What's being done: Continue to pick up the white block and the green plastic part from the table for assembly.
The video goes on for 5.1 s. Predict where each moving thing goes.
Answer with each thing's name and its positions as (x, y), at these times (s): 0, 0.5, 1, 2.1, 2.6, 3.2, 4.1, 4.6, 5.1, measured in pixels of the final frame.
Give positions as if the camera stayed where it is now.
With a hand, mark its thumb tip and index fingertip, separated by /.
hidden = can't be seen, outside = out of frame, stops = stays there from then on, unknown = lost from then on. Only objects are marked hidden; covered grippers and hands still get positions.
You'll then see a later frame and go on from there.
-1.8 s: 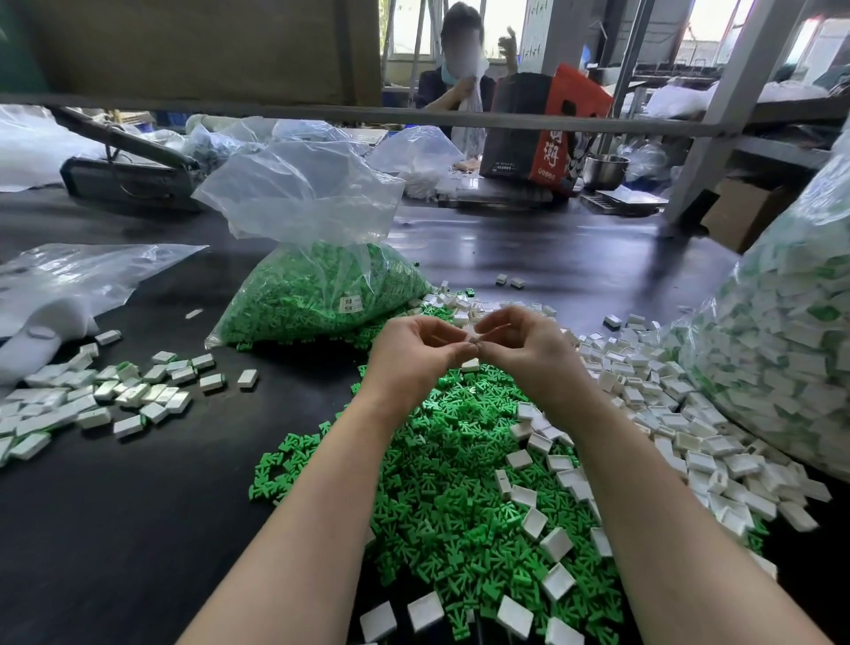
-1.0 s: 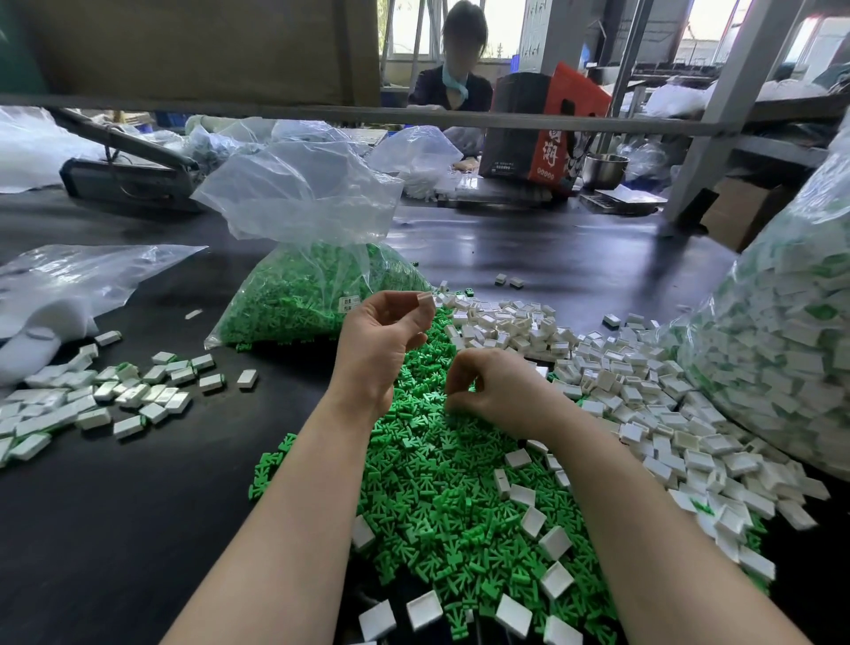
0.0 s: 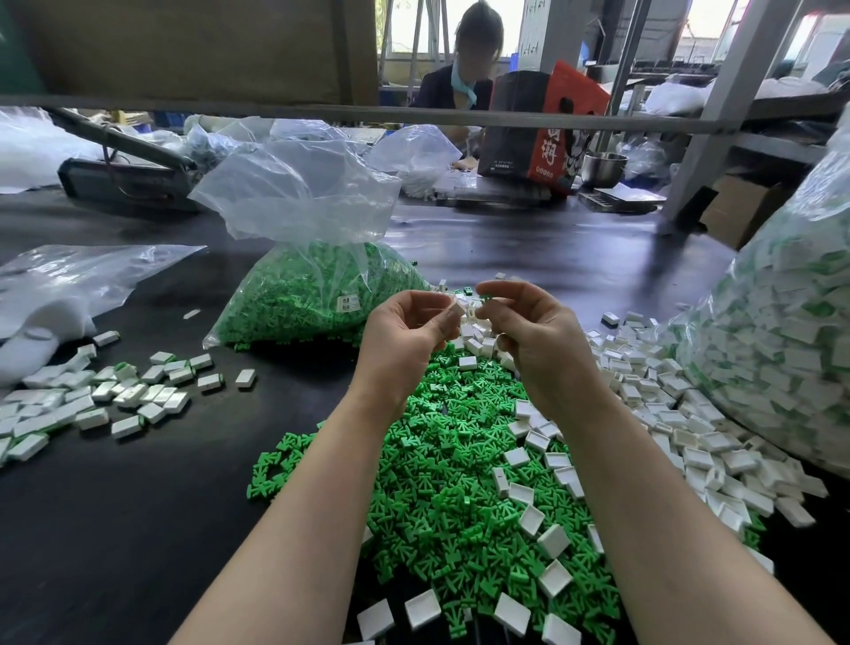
white plastic block: (456, 306) (463, 308) (463, 314) (463, 333) (463, 328) (459, 331) (464, 336) (466, 326) (461, 335)
green plastic part: (482, 299) (477, 303) (472, 309) (466, 326) hidden hidden (469, 329) stops
left hand: (461, 310)/(455, 303) (468, 314)/(459, 312) (466, 319)/(461, 315) (458, 328)/(458, 361) (459, 329)/(457, 362) (457, 335)/(466, 347) (463, 330)/(473, 334) (473, 333)/(479, 343) (459, 331)/(472, 339)
right hand: (484, 307)/(478, 292) (481, 298)/(483, 296) (480, 301)/(483, 302) (472, 320)/(479, 353) (468, 325)/(466, 355) (462, 332)/(468, 358) (471, 310)/(440, 340) (467, 318)/(444, 342) (484, 309)/(433, 349)

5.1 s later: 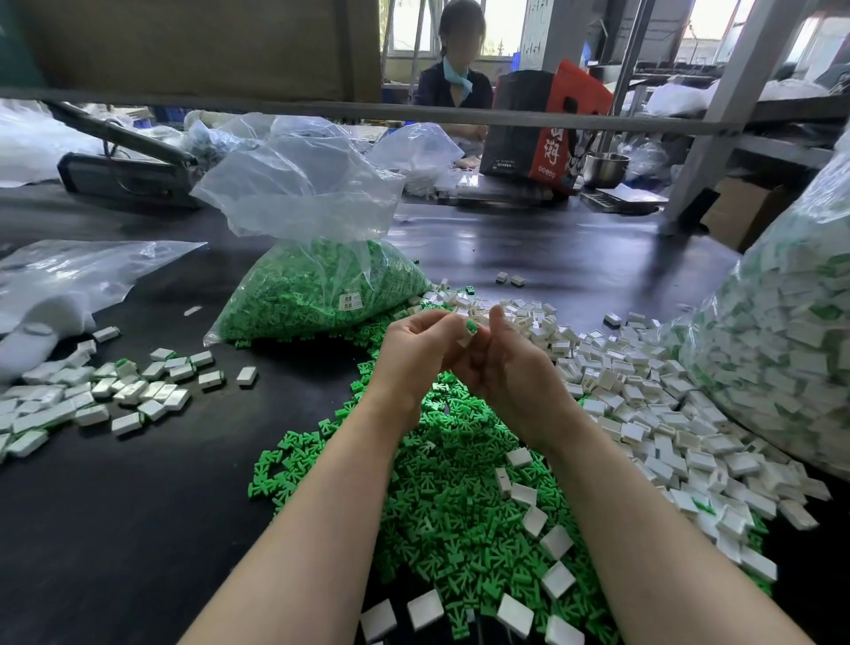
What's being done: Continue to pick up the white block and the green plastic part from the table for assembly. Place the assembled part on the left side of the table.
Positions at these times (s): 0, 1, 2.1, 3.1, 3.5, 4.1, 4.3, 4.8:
white plastic block: (466, 334) hidden hidden (250, 380) stops
white plastic block: hidden hidden hidden (503, 350) (476, 328) (468, 323) (448, 324) (450, 323)
left hand: (463, 330)/(476, 338) (477, 334)/(481, 345) (341, 353)/(330, 347) (445, 339)/(443, 340) (481, 329)/(480, 335) (464, 329)/(461, 321) (447, 328)/(445, 319) (458, 336)/(452, 319)
right hand: (488, 308)/(436, 348) (461, 335)/(441, 344) (494, 317)/(484, 340) (496, 352)/(500, 348) (474, 334)/(477, 328) (467, 331)/(464, 314) (448, 394)/(443, 376) (448, 400)/(444, 383)

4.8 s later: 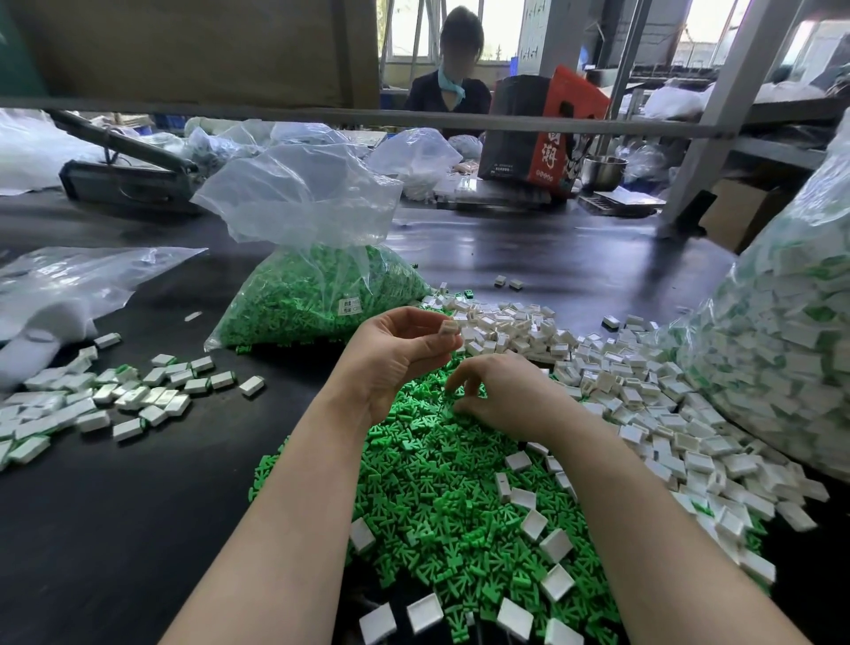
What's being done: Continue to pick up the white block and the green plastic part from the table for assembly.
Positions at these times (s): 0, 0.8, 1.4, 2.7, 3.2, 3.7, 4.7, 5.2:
white plastic block: (449, 327) (430, 324) (443, 321) (457, 353) stops
green plastic part: hidden hidden (470, 321) (461, 354) (461, 358) (462, 360) (459, 358) hidden
left hand: (456, 341)/(451, 323) (437, 327)/(430, 321) (447, 324)/(443, 318) (452, 349)/(452, 373) (457, 359)/(454, 382) (460, 362)/(451, 386) (454, 350)/(455, 374) (457, 362)/(453, 384)
right hand: (447, 404)/(444, 387) (445, 401)/(446, 398) (478, 323)/(473, 321) (461, 355)/(463, 372) (458, 366)/(462, 383) (460, 370)/(469, 388) (457, 358)/(471, 377) (460, 368)/(472, 384)

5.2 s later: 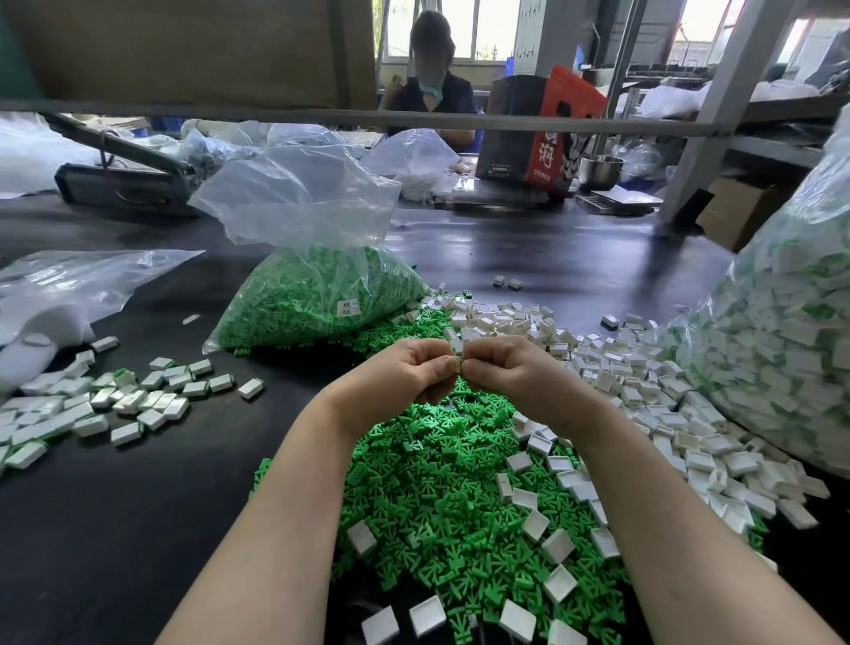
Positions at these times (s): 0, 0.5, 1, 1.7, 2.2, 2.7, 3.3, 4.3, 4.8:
white plastic block: (460, 359) (458, 365) (459, 361) (458, 338) (469, 346) (469, 346) (455, 331) (459, 344) (458, 353)
green plastic part: hidden hidden hidden (465, 336) (478, 353) (470, 343) (463, 331) hidden hidden
left hand: (457, 362)/(453, 385) (456, 369)/(448, 392) (455, 364)/(455, 387) (460, 343)/(460, 334) (468, 351)/(472, 342) (463, 343)/(464, 340) (455, 335)/(461, 329) (455, 345)/(452, 370) (455, 354)/(454, 376)
right hand: (459, 368)/(472, 385) (458, 376)/(470, 392) (457, 370)/(467, 387) (485, 314)/(469, 375) (473, 322)/(451, 370) (480, 337)/(469, 343) (468, 331)/(473, 323) (466, 347)/(463, 368) (459, 361)/(465, 378)

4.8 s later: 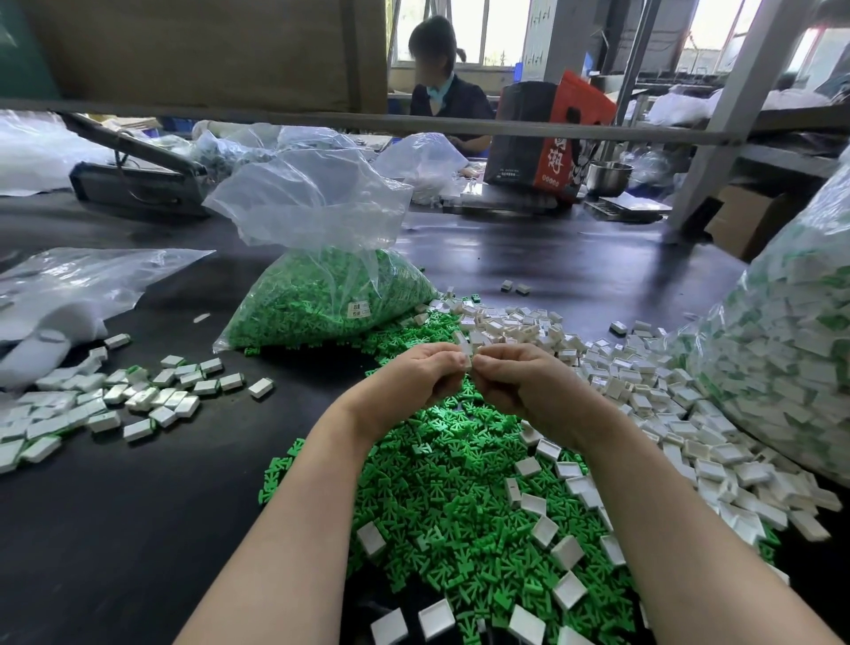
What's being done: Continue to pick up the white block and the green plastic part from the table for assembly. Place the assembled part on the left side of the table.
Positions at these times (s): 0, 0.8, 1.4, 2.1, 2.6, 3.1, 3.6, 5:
white plastic block: (469, 356) (471, 371) (471, 361) (476, 352) hidden hidden hidden (218, 402)
left hand: (465, 357)/(465, 379) (471, 374)/(464, 390) (472, 361)/(474, 377) (477, 353)/(476, 350) (481, 350)/(477, 349) (484, 348)/(465, 349) (478, 345)/(465, 347) (306, 358)/(298, 355)
right hand: (469, 365)/(475, 382) (467, 384)/(464, 396) (471, 358)/(464, 373) (488, 321)/(461, 384) (479, 329)/(460, 360) (470, 342)/(450, 362) (472, 328)/(448, 364) (494, 365)/(472, 344)

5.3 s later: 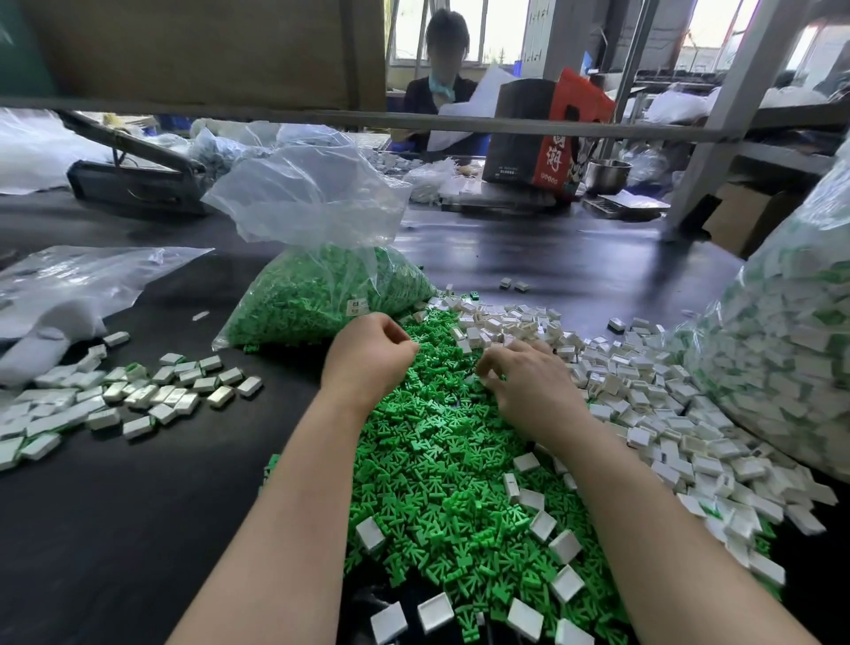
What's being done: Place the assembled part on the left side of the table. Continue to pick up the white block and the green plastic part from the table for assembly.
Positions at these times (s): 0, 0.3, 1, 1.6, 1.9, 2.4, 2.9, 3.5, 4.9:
white plastic block: (482, 372) (488, 381) (453, 337) (438, 330) (451, 330) (466, 331) (467, 338) (465, 349) (464, 344)
green plastic part: hidden hidden hidden (473, 344) (476, 333) (477, 326) (472, 340) (468, 350) (466, 347)
left hand: (416, 342)/(410, 347) (449, 357)/(443, 359) (461, 351)/(453, 341) (444, 330)/(437, 327) (455, 336)/(451, 330) (472, 338)/(468, 332) (465, 340)/(466, 333) (460, 350)/(461, 373) (464, 355)/(457, 375)
right hand: (479, 374)/(474, 369) (480, 378)/(482, 371) (447, 410)/(443, 375) (475, 343)/(475, 337) (480, 334)/(482, 326) (481, 323)/(485, 320) (471, 337)/(475, 353) (467, 351)/(464, 372) (464, 356)/(466, 378)

